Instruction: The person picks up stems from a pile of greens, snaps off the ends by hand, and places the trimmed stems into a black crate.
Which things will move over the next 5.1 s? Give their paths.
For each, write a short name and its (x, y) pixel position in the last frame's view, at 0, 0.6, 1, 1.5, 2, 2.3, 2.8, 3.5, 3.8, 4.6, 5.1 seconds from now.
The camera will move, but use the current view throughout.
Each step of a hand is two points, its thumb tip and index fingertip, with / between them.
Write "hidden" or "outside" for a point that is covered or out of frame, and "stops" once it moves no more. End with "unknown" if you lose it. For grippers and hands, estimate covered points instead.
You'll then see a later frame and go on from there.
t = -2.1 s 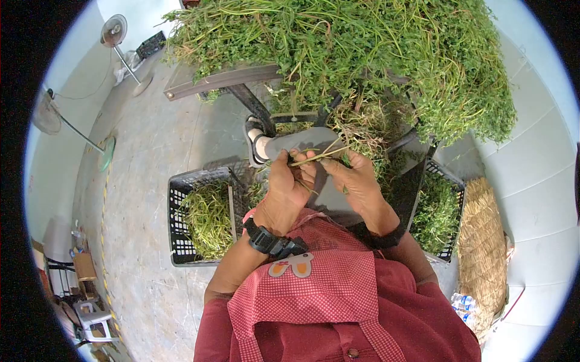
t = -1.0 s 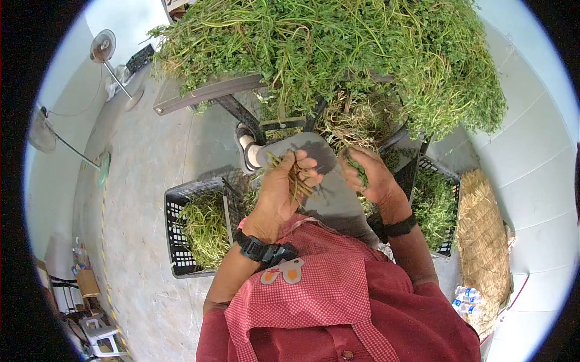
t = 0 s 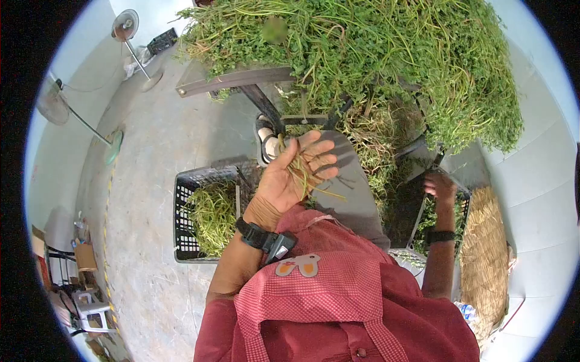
bunch of long leafy stems: hidden hidden hidden outside outside outside outside outside outside (425, 3) (417, 43)
left hand: (293, 138)/(317, 132) (201, 172)/(200, 177) (199, 202)/(199, 198) (219, 209)/(221, 211) (227, 223)/(233, 218) (235, 215)/(239, 218) (241, 217)/(246, 217) (246, 215)/(249, 216) (246, 218)/(249, 219) (251, 211)/(254, 213) (254, 210)/(258, 209)
right hand: (439, 175)/(434, 172) (416, 120)/(412, 125) (370, 17)/(368, 21) outside outside outside outside (362, 12)/(367, 12) (406, 3)/(398, 3) (480, 48)/(483, 49) (447, 82)/(452, 84)

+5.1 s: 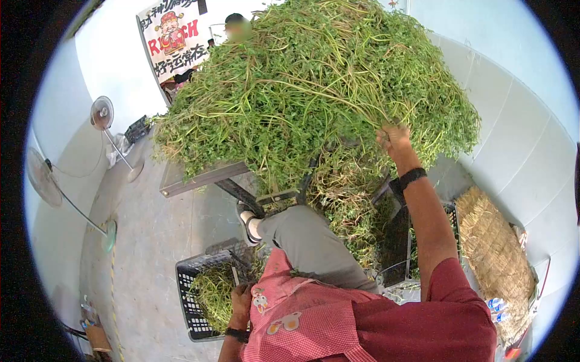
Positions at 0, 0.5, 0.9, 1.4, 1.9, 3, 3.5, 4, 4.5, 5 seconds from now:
bunch of long leafy stems: (344, 101) (334, 127) (319, 151) (297, 190) (297, 278) (310, 286) stops
leafy green sprig: hidden hidden hidden hidden hidden (221, 246) (259, 254) (256, 230) (243, 235) (275, 224)
left hand: (250, 285)/(254, 285) (254, 234)/(253, 229) (336, 181)/(316, 150) (265, 212)/(275, 207) (219, 254)/(229, 271) (197, 231)/(222, 226) (255, 236)/(273, 237) (258, 240)/(254, 229) (245, 238)/(247, 233) (205, 241)/(211, 236)
right hand: (384, 124)/(391, 121) (364, 160)/(362, 149) (344, 187)/(341, 175) (320, 207)/(319, 186) (328, 283)/(317, 271) (349, 256)/(340, 234) (255, 229)/(253, 237) (256, 206)/(254, 203) (255, 247)/(247, 241) (298, 186)/(285, 193)

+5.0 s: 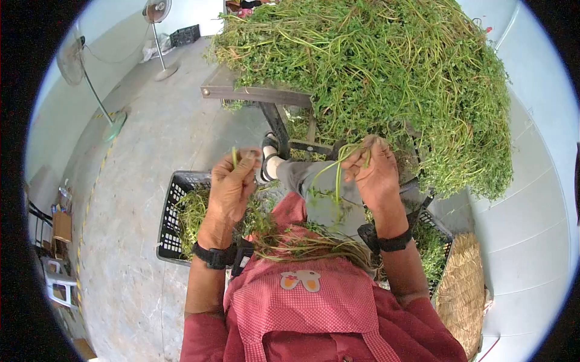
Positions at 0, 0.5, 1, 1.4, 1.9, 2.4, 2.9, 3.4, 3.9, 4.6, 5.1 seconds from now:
bunch of long leafy stems: (313, 247) (313, 247) (313, 247) (313, 247) (313, 247) (313, 247) (313, 247) (313, 247) (313, 247) (344, 233) (354, 228)
leafy green sprig: (339, 167) (324, 180) (318, 183) (311, 186) (307, 181) (331, 185) hidden hidden hidden hidden hidden
left hand: (249, 152)/(256, 151) (315, 173)/(321, 177) (319, 184)/(319, 188) (311, 180)/(315, 187) (310, 172)/(308, 179) (323, 186)/(331, 181) (318, 241)/(334, 226) (263, 156)/(264, 161) (229, 131)/(244, 134) (347, 196)/(347, 199) (370, 217)/(378, 211)
right hand: (381, 142)/(365, 142) (364, 150)/(350, 154) (356, 154)/(342, 156) (333, 162)/(321, 161) (320, 185)/(317, 173) (353, 162)/(335, 166) (333, 208)/(325, 217) (370, 193)/(369, 165) (402, 200)/(401, 191) (393, 236)/(387, 242) (387, 220)/(382, 219)

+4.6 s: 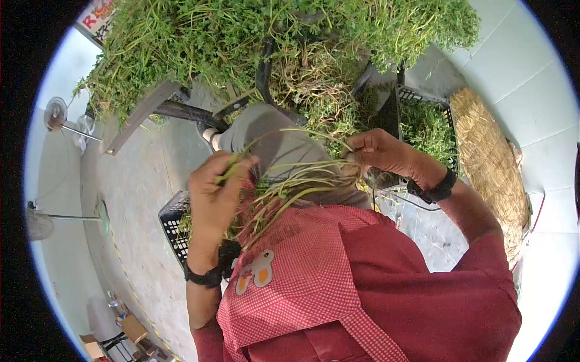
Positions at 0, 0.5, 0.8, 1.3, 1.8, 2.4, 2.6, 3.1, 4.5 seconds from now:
bunch of long leafy stems: (299, 179) (307, 166) (309, 166) (286, 172) (289, 167) (299, 174) (299, 170) hidden (272, 182)
left hand: (240, 160)/(247, 160) (294, 158)/(304, 143) (293, 154)/(294, 142) (248, 131)/(250, 147) (259, 151)/(257, 136) (292, 172)/(289, 167) (292, 166)/(291, 162) (277, 171)/(273, 164) (235, 139)/(244, 152)
right hand: (348, 159)/(347, 168) (321, 148)/(318, 147) (318, 148)/(319, 145) (309, 134)/(308, 138) (310, 148)/(305, 149) outside outside (250, 90)/(203, 184) (265, 154)/(264, 147)

